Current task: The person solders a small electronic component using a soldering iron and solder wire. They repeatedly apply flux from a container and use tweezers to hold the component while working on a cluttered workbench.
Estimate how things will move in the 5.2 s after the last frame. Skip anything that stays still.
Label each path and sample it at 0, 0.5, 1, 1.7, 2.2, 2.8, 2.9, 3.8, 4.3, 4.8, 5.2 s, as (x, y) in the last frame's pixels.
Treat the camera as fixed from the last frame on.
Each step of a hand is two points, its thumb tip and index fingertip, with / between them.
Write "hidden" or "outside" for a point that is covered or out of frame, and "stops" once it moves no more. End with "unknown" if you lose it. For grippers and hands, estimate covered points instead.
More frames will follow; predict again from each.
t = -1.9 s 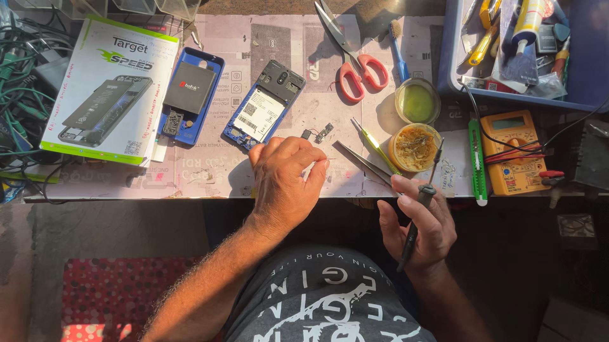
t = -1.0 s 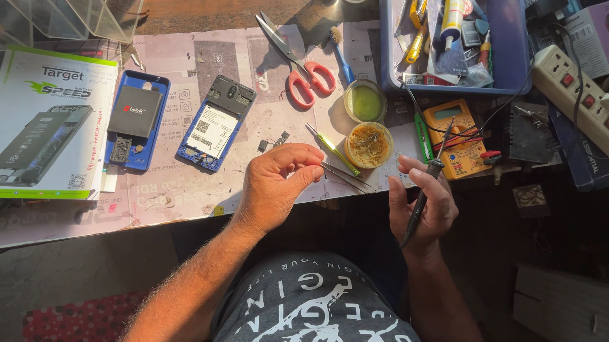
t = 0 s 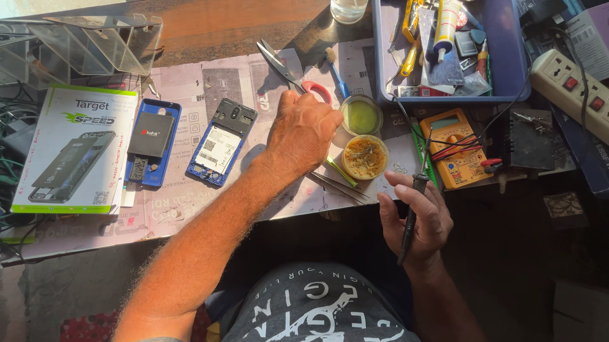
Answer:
black soldering iron: (418, 190) (422, 195) (395, 173) (394, 174) (378, 170) (394, 173) (414, 182) (434, 180) (430, 178) stops
small blue component with thin wires: (333, 141) (334, 150) (335, 160) (332, 173) (328, 180) (334, 177) (333, 175) hidden hidden hidden hidden
left hand: (333, 130)/(333, 128) (328, 134)/(326, 130) (327, 161)/(332, 152) (327, 182)/(327, 172) (332, 193)/(332, 173) (332, 183)/(334, 176) (332, 180)/(333, 174) (357, 158)/(353, 157) (356, 161)/(357, 156) (356, 156)/(359, 154) (362, 160)/(357, 153)
right hand: (379, 195)/(402, 191) (382, 199)/(406, 197) (356, 188)/(377, 169) (354, 188)/(380, 171) (342, 185)/(362, 170) (353, 187)/(379, 175) (373, 189)/(399, 181) (400, 184)/(421, 179) (397, 184)/(420, 176) stops

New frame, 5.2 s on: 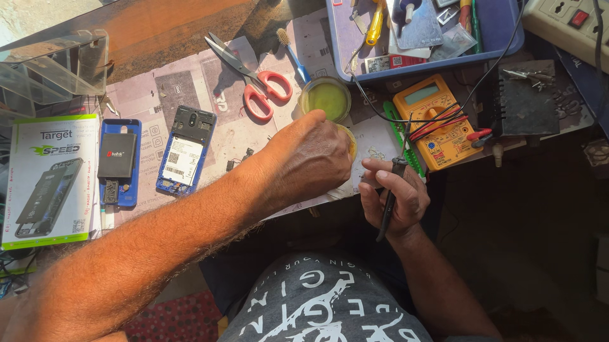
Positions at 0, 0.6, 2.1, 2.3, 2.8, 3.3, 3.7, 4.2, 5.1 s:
black soldering iron: (396, 175) (397, 174) (398, 171) (398, 171) (399, 171) (398, 172) (398, 171) (357, 226) (333, 213)
left hand: (324, 162)/(319, 156) (317, 161)/(311, 157) (328, 163)/(323, 162) (328, 161)/(325, 159) (324, 160)/(317, 156) (326, 162)/(322, 158) (314, 154)/(317, 153) (253, 195)/(254, 191) (253, 198)/(254, 195)
right hand: (360, 183)/(383, 174) (363, 181)/(385, 172) (372, 183)/(387, 169) (372, 182)/(386, 169) (373, 184)/(389, 169) (374, 184)/(388, 170) (375, 186)/(387, 170) (385, 227)/(352, 217) (349, 228)/(334, 203)

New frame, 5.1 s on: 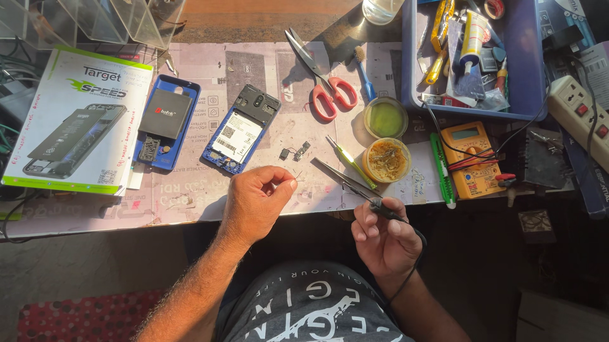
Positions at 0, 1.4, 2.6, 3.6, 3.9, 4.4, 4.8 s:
black soldering iron: (383, 210) (408, 198) (408, 197) (360, 197) stops
right hand: (394, 226)/(388, 201) (397, 198)/(402, 192) (397, 196)/(402, 191) (371, 203)/(362, 191) stops

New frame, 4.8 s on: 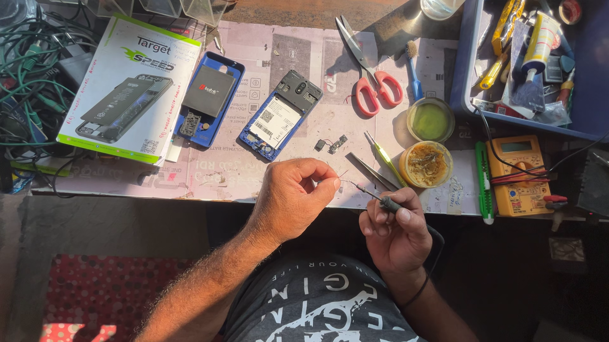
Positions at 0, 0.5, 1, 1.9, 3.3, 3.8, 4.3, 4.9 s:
black soldering iron: (393, 206) (364, 224) (358, 222) stops
small blue component with thin wires: (340, 179) (325, 171) stops
left hand: (336, 181)/(334, 184) (319, 172)/(316, 176) stops
right hand: (404, 213)/(395, 201) (353, 218)/(359, 216) (348, 219)/(352, 213) stops

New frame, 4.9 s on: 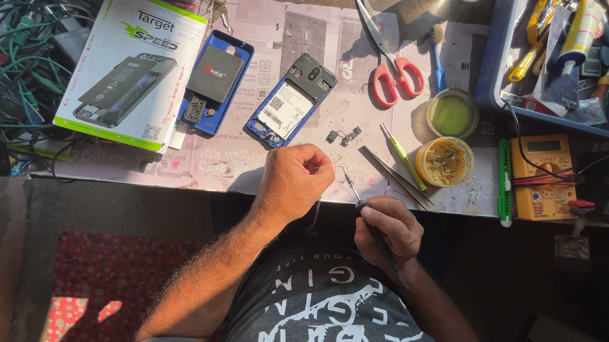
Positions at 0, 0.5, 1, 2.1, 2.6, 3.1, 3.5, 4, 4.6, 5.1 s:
black soldering iron: (368, 218) (369, 218) (369, 218) (402, 215) (397, 204) (393, 202) (394, 203) (442, 240) (506, 246) (507, 244)
small blue component with thin wires: (335, 165) (336, 165) (335, 165) (334, 166) (338, 173) (338, 174) (338, 173) (353, 174) hidden hidden
left hand: (329, 167)/(327, 168) (330, 166)/(328, 169) (329, 166)/(327, 169) (328, 167)/(325, 170) (333, 174)/(330, 182) (334, 175)/(330, 183) (335, 173)/(330, 182) (350, 174)/(345, 180) (432, 167)/(436, 164) (434, 163)/(437, 160)
right hand: (360, 213)/(367, 208) (360, 213)/(368, 208) (359, 214)/(368, 209) (401, 220)/(406, 206) (408, 207)/(399, 198) (403, 206)/(394, 197) (404, 207)/(396, 198) (435, 242)/(452, 233) (493, 241)/(522, 241) (493, 241)/(522, 239)

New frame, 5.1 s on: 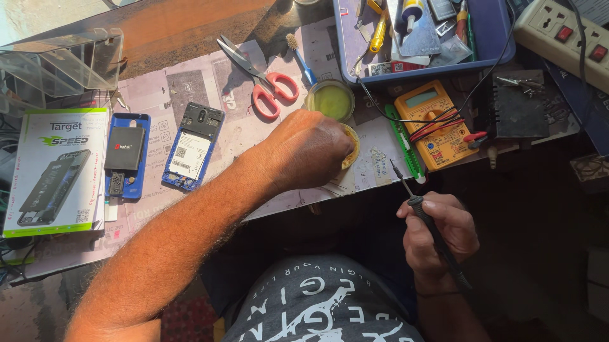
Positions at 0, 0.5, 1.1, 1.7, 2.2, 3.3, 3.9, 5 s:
black soldering iron: (422, 214) (410, 212) (408, 210) (408, 212) (406, 212) (296, 233) stops
left hand: (331, 160)/(334, 156) (323, 158)/(327, 153) (325, 158)/(326, 156) (322, 151)/(327, 151) (324, 152)/(328, 154) (255, 198)/(255, 199) stops
right hand: (415, 214)/(428, 204) (404, 211)/(417, 203) (401, 211)/(414, 200) (402, 211)/(415, 203) (400, 213)/(412, 201) (293, 231)/(292, 223) stops

